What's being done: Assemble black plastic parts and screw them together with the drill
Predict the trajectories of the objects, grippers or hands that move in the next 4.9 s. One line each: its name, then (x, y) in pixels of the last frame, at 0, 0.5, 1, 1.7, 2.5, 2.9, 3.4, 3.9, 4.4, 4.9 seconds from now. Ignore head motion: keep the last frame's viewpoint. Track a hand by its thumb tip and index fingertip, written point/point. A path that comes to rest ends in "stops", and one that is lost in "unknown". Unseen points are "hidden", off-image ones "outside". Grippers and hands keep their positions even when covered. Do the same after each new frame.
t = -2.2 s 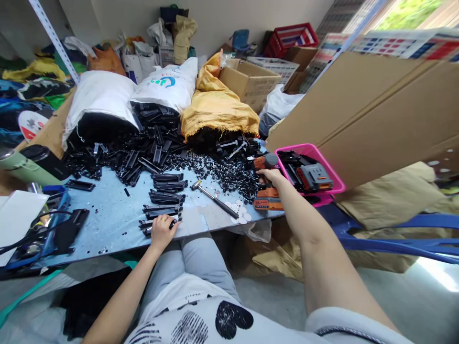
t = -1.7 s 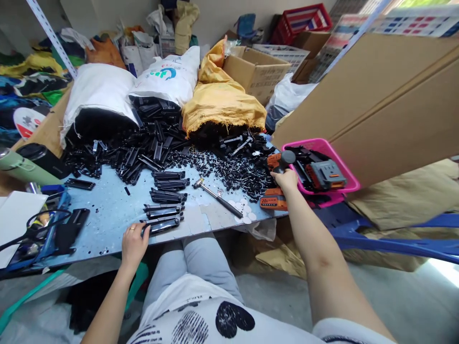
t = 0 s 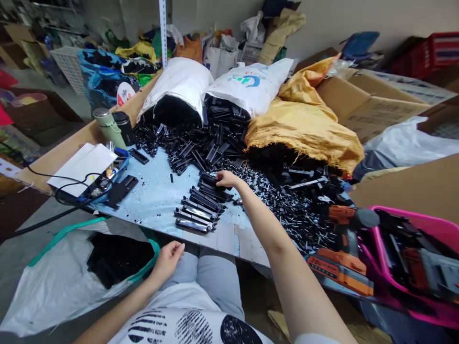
bunch of assembled black plastic parts: (203, 203) (172, 227) (148, 242) (71, 274) hidden hidden hidden hidden hidden hidden
black plastic channel piece: (139, 156) (139, 156) (139, 156) (139, 156) (164, 170) (190, 192) (190, 192) (190, 198) (233, 225) (232, 234)
handful of black plastic link arms: hidden hidden hidden hidden hidden hidden (166, 141) (163, 183) stops
left hand: (185, 245)/(184, 252) (165, 243)/(165, 237) (153, 248)/(154, 237) unknown
right hand: (217, 185)/(216, 182) (188, 219)/(183, 206) (152, 234)/(146, 216) (145, 237)/(144, 230) (213, 221)/(209, 221) (206, 210)/(201, 210) (205, 209)/(200, 209) (193, 203)/(193, 196) (228, 231)/(231, 219) (238, 242)/(240, 229)

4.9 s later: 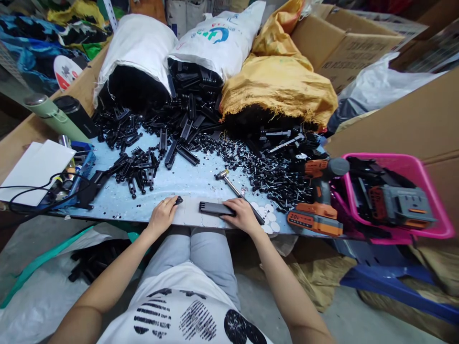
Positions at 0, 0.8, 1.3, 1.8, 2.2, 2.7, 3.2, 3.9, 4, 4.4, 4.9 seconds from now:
black plastic channel piece: (216, 208) (197, 199) (200, 203) (195, 200) (196, 210) (196, 208) (194, 211) (190, 210) (190, 210) (183, 208) (178, 210)
short black plastic link arm: (177, 202) (181, 196) (183, 197) (187, 196) (181, 202) hidden hidden hidden hidden hidden hidden
long black forked plastic arm: hidden hidden hidden hidden hidden hidden hidden hidden hidden (211, 216) (201, 219)
left hand: (176, 206)/(179, 196) (181, 200)/(183, 192) (185, 198)/(190, 187) (185, 199)/(189, 186) (185, 203)/(181, 190) (194, 209)/(200, 202) (194, 215)/(197, 205) (195, 212)/(201, 205) (194, 212)/(199, 205) (195, 211)/(198, 203) (202, 225)/(198, 207)
right hand: (222, 215)/(223, 202) (195, 194)/(193, 183) (200, 198)/(196, 186) (196, 207)/(195, 189) (207, 195)/(206, 183) (258, 141)/(272, 130) (260, 146)/(260, 139) (247, 134)/(243, 136) (245, 135)/(242, 135) (218, 214)/(219, 209) (206, 222)/(210, 218)

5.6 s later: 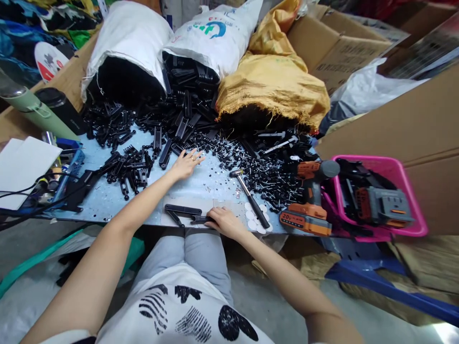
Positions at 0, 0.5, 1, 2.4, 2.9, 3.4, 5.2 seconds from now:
black plastic channel piece: (184, 210) (184, 210) (184, 210) (184, 210) (184, 209) (185, 210) (212, 280)
long black forked plastic arm: (203, 220) (213, 218) (213, 218) (213, 218) (213, 218) (213, 218) (231, 295)
left hand: (194, 169)/(200, 162) (190, 155)/(190, 154) (187, 156)/(189, 156) (203, 166)/(209, 163) (167, 204)/(167, 197) (167, 209)/(170, 203) unknown
right hand: (206, 222)/(209, 218) (211, 183)/(212, 181) (195, 167)/(192, 163) (247, 162)/(252, 162) (224, 145)/(222, 148) (205, 198)/(207, 193) (218, 250)/(193, 233)

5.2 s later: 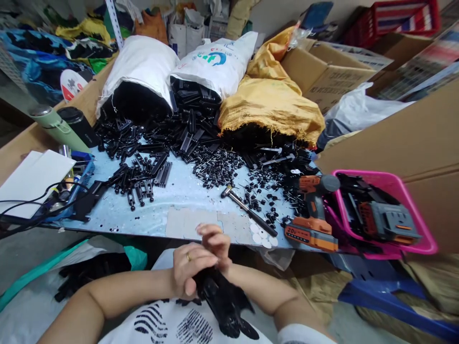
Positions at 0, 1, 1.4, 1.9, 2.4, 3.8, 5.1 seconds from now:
black plastic channel piece: (219, 296) (189, 178) stops
black plastic channel piece: hidden (203, 190) (193, 219) (207, 214) (207, 211) (190, 219) (186, 222)
short black plastic link arm: hidden hidden (185, 213) (186, 204) (196, 210) hidden hidden
long black forked plastic arm: hidden hidden hidden hidden hidden (251, 186) (226, 233)
right hand: (226, 262)/(200, 245) (212, 201)/(210, 191) (197, 228)/(193, 214) (207, 211)/(204, 200) (203, 217)/(200, 200) (253, 195)/(257, 190) (210, 216)/(213, 208)

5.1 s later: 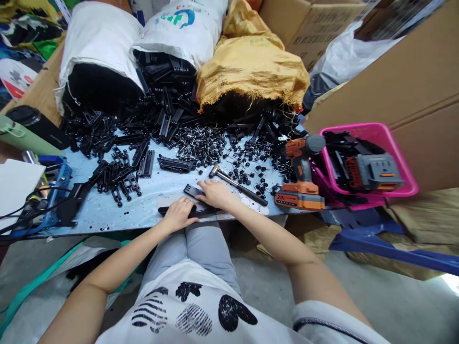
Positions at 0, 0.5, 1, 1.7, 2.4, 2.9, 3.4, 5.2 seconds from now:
black plastic channel piece: (176, 209) (181, 208) (181, 208) (179, 209) (180, 210) (181, 211) (182, 208) (178, 173)
long black forked plastic arm: (207, 213) (201, 215) (201, 215) (201, 215) (201, 215) (205, 216) (209, 215) (185, 169)
slotted black plastic plate: (194, 192) (230, 138) stops
left hand: (199, 218)/(195, 206) (205, 171)/(206, 174) (153, 205)/(157, 200) (156, 205)/(161, 201) (161, 211)/(166, 203) (162, 214)/(166, 206) (174, 220)/(174, 222) (145, 153)/(142, 152)
right hand: (197, 199)/(201, 190) (221, 151)/(222, 146) (217, 164)/(217, 160) (199, 207)/(195, 209) (196, 208)/(192, 208) (199, 217)/(192, 207) (162, 218)/(157, 210) (174, 135)/(172, 135)

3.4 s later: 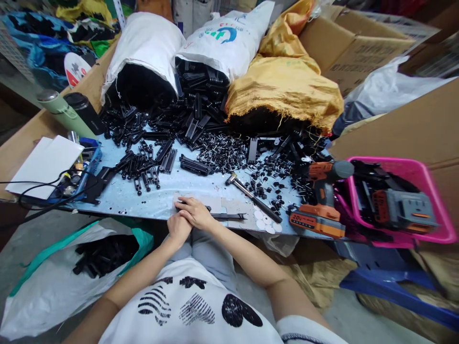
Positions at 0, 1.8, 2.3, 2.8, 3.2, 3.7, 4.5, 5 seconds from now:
black plastic channel piece: (195, 207) (196, 173) stops
long black forked plastic arm: (226, 217) (204, 170) hidden hidden hidden hidden hidden hidden
black plastic channel piece: (192, 129) (191, 128) (199, 180) (205, 201) (211, 200) (211, 202) (209, 196) (212, 206)
short black plastic link arm: hidden hidden hidden hidden (186, 183) (195, 199) (200, 193) hidden
left hand: (187, 217)/(186, 219) (171, 149)/(167, 147) (164, 150)/(160, 149) (163, 149)/(161, 147) (186, 183)/(185, 181) (199, 201)/(203, 189) (200, 197)/(203, 187) (201, 206)/(211, 202)
right hand: (179, 212)/(174, 204) (199, 137)/(198, 136) (203, 182)/(205, 169) (205, 206)/(205, 197) (208, 195)/(206, 185) (210, 198)/(207, 184) (208, 201)/(206, 185) (275, 148)/(278, 145)

